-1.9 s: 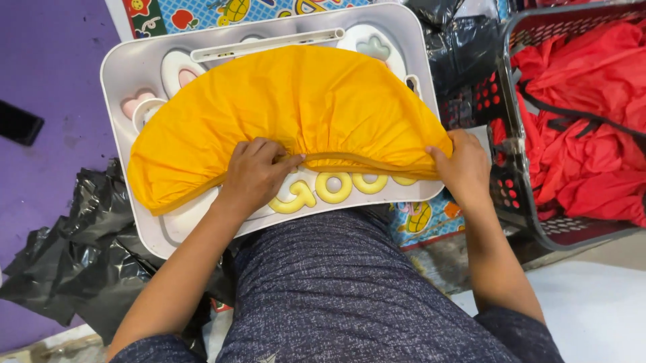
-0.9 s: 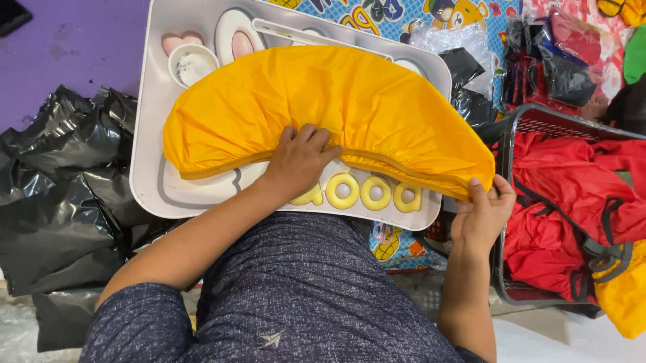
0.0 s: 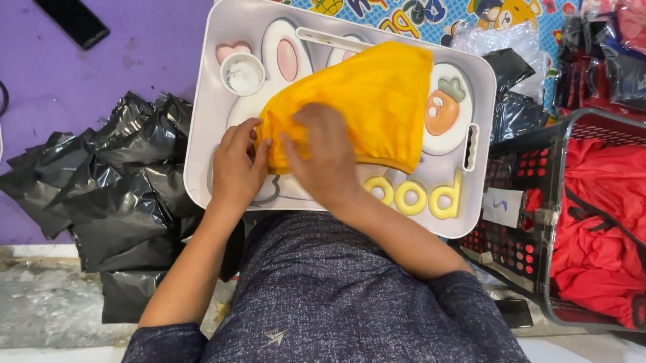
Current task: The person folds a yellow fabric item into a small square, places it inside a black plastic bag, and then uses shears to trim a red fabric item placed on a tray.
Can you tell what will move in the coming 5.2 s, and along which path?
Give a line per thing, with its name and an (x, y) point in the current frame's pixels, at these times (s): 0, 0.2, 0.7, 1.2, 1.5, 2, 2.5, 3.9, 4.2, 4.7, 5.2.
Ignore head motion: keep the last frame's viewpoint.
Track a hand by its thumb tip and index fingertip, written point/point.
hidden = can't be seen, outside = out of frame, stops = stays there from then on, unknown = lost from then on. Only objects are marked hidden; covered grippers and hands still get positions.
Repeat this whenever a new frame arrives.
yellow fabric cover: (353, 111) (350, 111) (343, 117) (342, 125) (342, 132) (343, 134) (347, 135) (351, 137) (461, 95) (410, 117) (391, 117)
left hand: (267, 139)/(258, 118) (254, 135)/(265, 127) (263, 147)/(261, 129) (279, 106)/(273, 88) (392, 44)/(356, 62) (388, 51)/(391, 39) (391, 71)/(399, 57) (363, 86)/(363, 69) (440, 50)/(457, 12) (347, 51)/(375, 38) (386, 182)/(395, 140)
right hand: (285, 132)/(296, 118) (260, 159)/(255, 136) (355, 146)/(367, 114) (332, 160)/(336, 128) (332, 169)/(335, 133) (333, 177)/(333, 141) (338, 174)/(343, 138) (402, 150)/(409, 139) (515, 124)/(548, 110) (350, 165)/(349, 151) (455, 139)/(490, 128)

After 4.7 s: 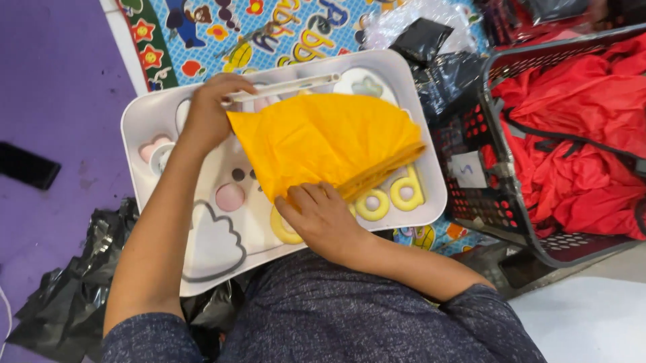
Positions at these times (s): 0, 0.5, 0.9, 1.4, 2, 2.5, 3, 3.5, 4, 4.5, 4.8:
yellow fabric cover: (323, 143) (312, 146) (306, 153) (300, 150) (298, 149) (301, 151) (297, 159) (297, 160) (299, 157) (299, 158) (315, 145)
left hand: (244, 109)/(259, 90) (333, 207)/(323, 167) (310, 213)/(308, 187) (288, 214)/(296, 187) (275, 217)/(290, 189) (277, 211)/(281, 184) (285, 202)/(262, 162) (292, 197)/(270, 155) (336, 192)/(335, 158) (337, 193)/(339, 162) (354, 182)/(361, 151)
right hand: (286, 210)/(278, 199) (379, 140)/(405, 118) (375, 178)/(409, 119) (374, 163)/(409, 123) (387, 157)/(394, 123) (383, 146)/(384, 124) (344, 171)/(352, 136) (336, 176)/(335, 146) (374, 152)/(397, 128) (371, 163)/(388, 163) (389, 136)/(411, 125)

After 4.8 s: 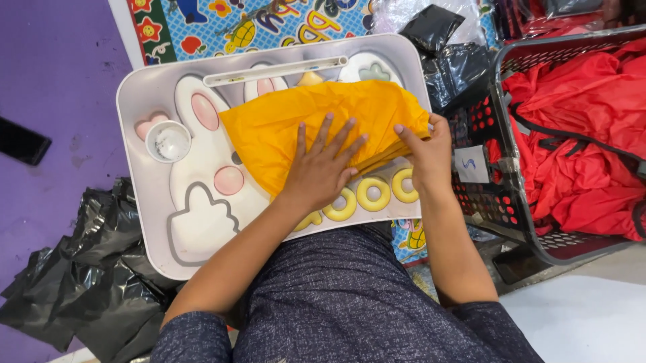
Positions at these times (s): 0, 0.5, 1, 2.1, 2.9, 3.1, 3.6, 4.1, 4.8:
yellow fabric cover: (318, 129) (308, 131) (296, 135) (297, 146) (296, 139) (299, 138) (308, 139) (282, 146) (287, 164)
left hand: (356, 169)/(365, 137) (362, 178)/(366, 145) (325, 150)/(339, 128) (337, 140)/(334, 107) (338, 178)/(338, 141) (346, 178)/(345, 139) (314, 193)/(311, 164) (290, 183)/(296, 178) (261, 154)/(253, 148)
right hand: (395, 123)/(418, 113) (381, 134)/(384, 120) (345, 154)/(341, 136) (332, 174)/(335, 156) (362, 142)/(377, 140) (351, 146)/(373, 136) (357, 153)/(383, 133) (315, 182)/(305, 186) (324, 206)/(315, 199)

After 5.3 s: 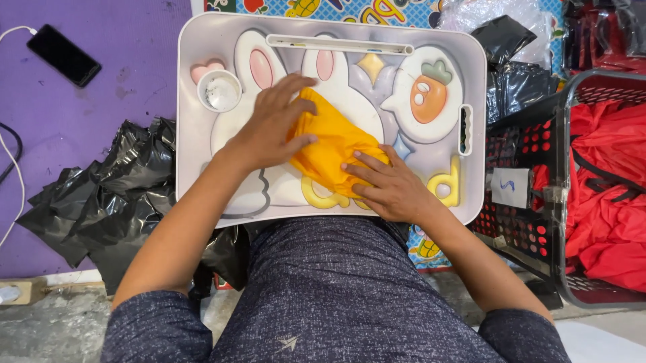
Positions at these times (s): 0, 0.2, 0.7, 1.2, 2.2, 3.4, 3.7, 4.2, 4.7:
yellow fabric cover: (333, 143) (333, 145) (334, 147) (337, 148) (328, 118) (341, 116) stops
left hand: (314, 136)/(314, 116) (318, 168)/(330, 131) (341, 157)/(341, 119) (333, 159)/(333, 118) (335, 159)/(344, 125) (326, 149)/(321, 115) (323, 119)/(313, 114) (326, 108)/(314, 108) (328, 109)/(328, 89)
right hand: (353, 197)/(354, 191) (359, 203)/(361, 192) (357, 197)/(349, 174) (355, 215)/(348, 171) (341, 193)/(338, 158) (358, 148)/(361, 116) (368, 123)/(369, 109) (369, 119)/(375, 100) (340, 141)/(335, 110)

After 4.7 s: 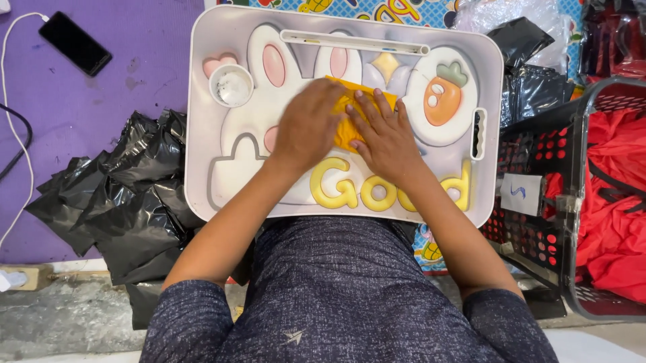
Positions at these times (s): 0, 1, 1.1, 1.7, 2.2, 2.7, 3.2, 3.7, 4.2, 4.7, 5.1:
yellow fabric cover: (355, 114) (362, 115) (362, 114) (359, 118) (355, 112) (359, 107) (363, 107) (363, 104) (366, 103) (367, 99) (368, 98)
left hand: (342, 109)/(344, 88) (346, 98)/(338, 94) (349, 90)/(339, 95) (362, 104)/(362, 77) (367, 130)/(363, 89) (364, 138)/(364, 87) (369, 132)/(385, 96) (371, 129)/(384, 93) (373, 128)/(385, 92) (373, 126)/(384, 86) (375, 127)/(386, 85)
right hand: (352, 141)/(348, 110) (393, 108)/(402, 80) (382, 115)/(403, 81) (370, 114)/(384, 96) (350, 140)/(356, 94) (359, 135)/(360, 96) (494, 173)/(441, 151) unknown

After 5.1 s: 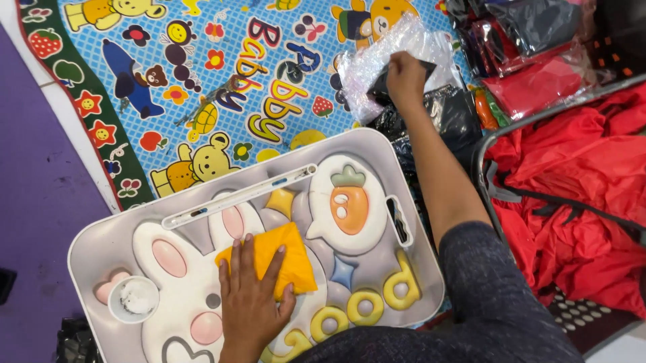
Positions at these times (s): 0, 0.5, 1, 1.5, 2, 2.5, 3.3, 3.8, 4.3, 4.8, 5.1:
yellow fabric cover: (268, 264) (266, 259) (267, 259) (267, 260) (269, 283) (260, 307) (260, 327) (269, 299) (284, 321) (287, 317) (293, 305)
clear plastic bag: hidden hidden (373, 72) (412, 16) (331, 68) (224, 284) (213, 303) (203, 310) (141, 320) (181, 305) (209, 307)
left hand: (289, 286)/(280, 246) (289, 281)/(278, 241) (288, 279)/(276, 241) (288, 277)/(270, 250) (289, 304)/(266, 275) (293, 358)/(275, 342) (233, 350)/(210, 327) (207, 355)/(166, 333) (189, 340)/(164, 333) (208, 341)/(200, 330) (227, 350)/(202, 333)
right hand: (395, 64)/(390, 58) (375, 85)/(374, 79) (386, 72)/(379, 70) (424, 31)/(418, 26) (323, 131)/(308, 114) (240, 334)/(230, 320) (281, 308)/(274, 309) (272, 303)/(295, 258) (292, 320)/(312, 292) (293, 318)/(320, 289) (297, 306)/(322, 279)

